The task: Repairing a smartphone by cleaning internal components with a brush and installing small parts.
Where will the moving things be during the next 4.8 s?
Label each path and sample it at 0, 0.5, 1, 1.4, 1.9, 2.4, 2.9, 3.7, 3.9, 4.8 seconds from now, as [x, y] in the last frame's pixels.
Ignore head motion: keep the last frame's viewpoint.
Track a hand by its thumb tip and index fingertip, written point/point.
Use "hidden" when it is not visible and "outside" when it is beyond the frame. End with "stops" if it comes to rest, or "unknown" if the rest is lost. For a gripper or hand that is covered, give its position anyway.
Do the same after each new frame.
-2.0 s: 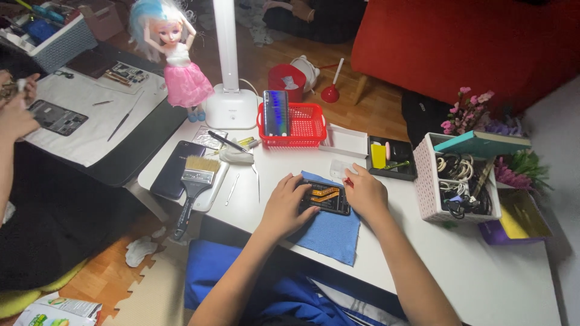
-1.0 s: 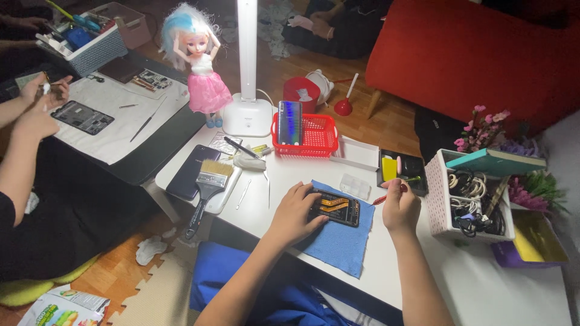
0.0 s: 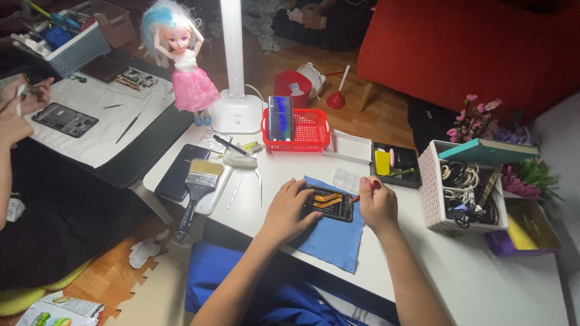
right hand: [366, 179]/[366, 193] [363, 179]/[364, 191] [363, 180]/[364, 192] [367, 179]/[366, 191] [367, 178]/[366, 190] [365, 178]/[365, 190] [360, 179]/[363, 182] [358, 187]/[364, 162] [350, 185]/[358, 170] [360, 180]/[364, 168]

